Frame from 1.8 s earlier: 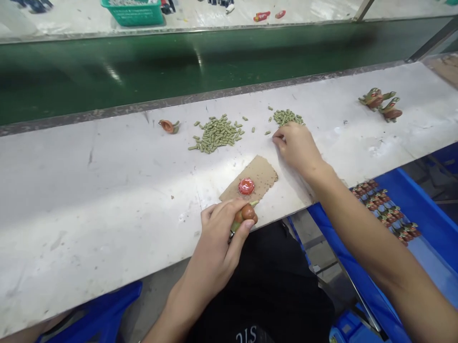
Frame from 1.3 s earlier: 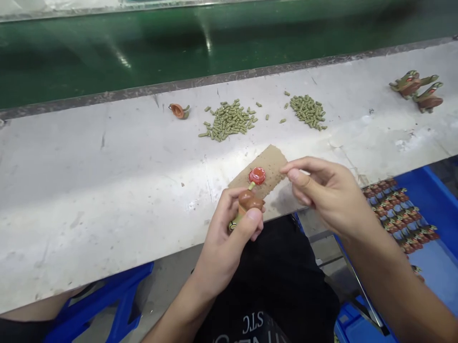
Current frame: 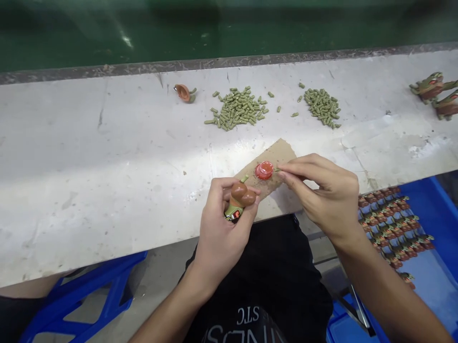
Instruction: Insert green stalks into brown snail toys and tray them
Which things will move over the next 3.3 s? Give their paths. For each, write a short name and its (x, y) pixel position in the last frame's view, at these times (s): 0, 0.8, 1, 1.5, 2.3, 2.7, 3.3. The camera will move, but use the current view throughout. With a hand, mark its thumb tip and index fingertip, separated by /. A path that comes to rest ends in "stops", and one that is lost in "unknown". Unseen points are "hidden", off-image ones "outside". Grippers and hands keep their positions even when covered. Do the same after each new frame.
brown and green snail toy: (240, 199) (247, 198) (247, 198) (241, 198) (255, 200) (257, 204) (276, 224)
small green stalk: (276, 170) (274, 170) (276, 167) (276, 166) (277, 191) (277, 196) (298, 214)
left hand: (256, 196)/(246, 190) (260, 199)/(252, 192) (259, 199)/(252, 193) (259, 201)/(247, 197) (272, 204)/(271, 197) (273, 211)/(272, 198) (284, 231)/(292, 216)
right hand: (284, 170)/(270, 170) (281, 174)/(268, 173) (278, 167)/(277, 169) (274, 166)/(278, 170) (276, 187)/(277, 189) (277, 195)/(275, 198) (298, 221)/(295, 217)

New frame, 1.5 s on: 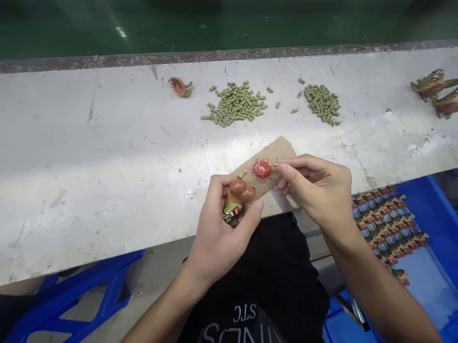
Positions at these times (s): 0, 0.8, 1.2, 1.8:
brown and green snail toy: (238, 197) (253, 199) (255, 204) (274, 224)
small green stalk: (275, 164) (275, 190) (275, 195) (297, 214)
left hand: (257, 200)/(244, 196) (270, 204)/(269, 197) (270, 211)/(270, 197) (282, 231)/(291, 216)
right hand: (273, 164)/(276, 168) (274, 186)/(275, 187) (275, 194)/(273, 197) (297, 221)/(293, 216)

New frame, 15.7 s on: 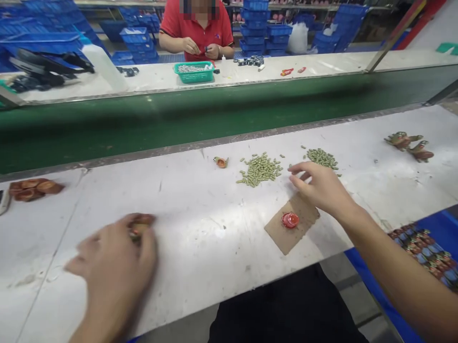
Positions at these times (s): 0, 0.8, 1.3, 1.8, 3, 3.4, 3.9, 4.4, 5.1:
brown and green snail toy: (137, 232) (260, 253) (283, 256) (285, 257) (289, 256) (289, 253) (289, 253) (296, 255) (296, 257)
brown and green snail toy: (144, 220) (216, 226) stops
small green stalk: hidden hidden (310, 246) (309, 242) (305, 219) (310, 219) (306, 222) (308, 237) (306, 243)
left hand: (165, 229)/(162, 221) (268, 251)/(266, 234) (307, 244)/(314, 255) (304, 248)/(305, 248) (297, 250)/(294, 247) (299, 249)/(296, 244) (298, 248)/(295, 245) (307, 253)/(306, 243) (306, 257)/(307, 245)
right hand: (295, 176)/(287, 175) (290, 189)/(288, 190) (309, 247)/(306, 243) (304, 243)/(307, 237) (305, 217)/(304, 219) (307, 217)/(309, 218) (307, 220)/(308, 221) (307, 235)/(308, 234) (306, 243)/(305, 243)

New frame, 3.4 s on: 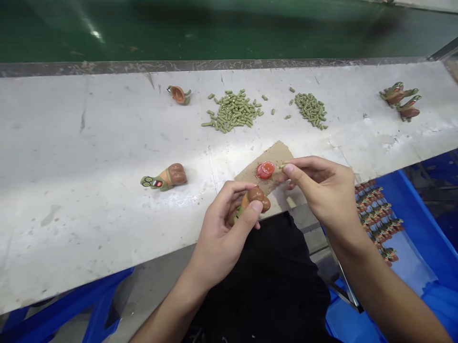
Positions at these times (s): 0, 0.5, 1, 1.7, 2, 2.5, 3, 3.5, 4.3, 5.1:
brown and green snail toy: (251, 203) (251, 203) (258, 203) (259, 206) (259, 210) (256, 196) (240, 198) (248, 196) (239, 199) (240, 195)
small green stalk: (281, 168) (277, 172) (276, 185) (272, 191) (274, 196) (264, 178) (248, 175) (254, 173) (236, 180) (237, 175)
small green stalk: hidden hidden hidden hidden hidden hidden hidden (275, 193) (270, 173) (275, 170)
left hand: (262, 198)/(261, 194) (262, 197)/(260, 194) (270, 201)/(271, 191) (270, 206)/(273, 193) (269, 214)/(276, 200) (256, 189)/(260, 189) (263, 190)/(251, 188) (274, 193)/(257, 190) (255, 192)/(246, 197) (253, 194)/(253, 191)
right hand: (278, 164)/(281, 167) (278, 170)/(279, 171) (274, 182)/(275, 181) (272, 192)/(271, 190) (274, 196)/(268, 198) (303, 123)/(291, 112) (286, 130)/(282, 133) (270, 197)/(269, 187) (275, 174)/(262, 175) (276, 167)/(276, 170)

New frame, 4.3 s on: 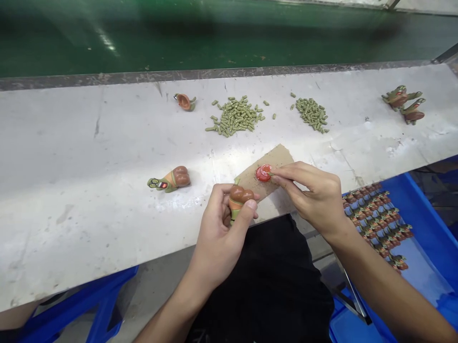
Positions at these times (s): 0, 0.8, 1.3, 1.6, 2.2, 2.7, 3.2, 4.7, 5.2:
brown and green snail toy: (240, 201) (241, 197) (245, 196) (250, 195) (255, 200) (258, 209) (299, 229) (404, 253) hidden
small green stalk: (237, 182) (238, 177) (242, 179) (248, 176) (256, 181) (263, 193) (303, 211) hidden hidden
small green stalk: (270, 175) (276, 173) (276, 174) (280, 177) (274, 187) (272, 200) (315, 221) hidden hidden
left hand: (255, 194)/(247, 199) (253, 195)/(253, 193) (260, 196)/(257, 195) (266, 197)/(266, 199) (272, 202)/(272, 198) (276, 212)/(272, 203) (320, 231)/(308, 228) (334, 222)/(316, 212) (314, 253)/(328, 235)
right hand: (276, 177)/(262, 177) (277, 170)/(276, 173) (279, 174)/(277, 176) (278, 176)/(281, 179) (268, 190)/(272, 189) (274, 200)/(272, 206) (329, 232)/(320, 208) (399, 241)/(405, 246) unknown

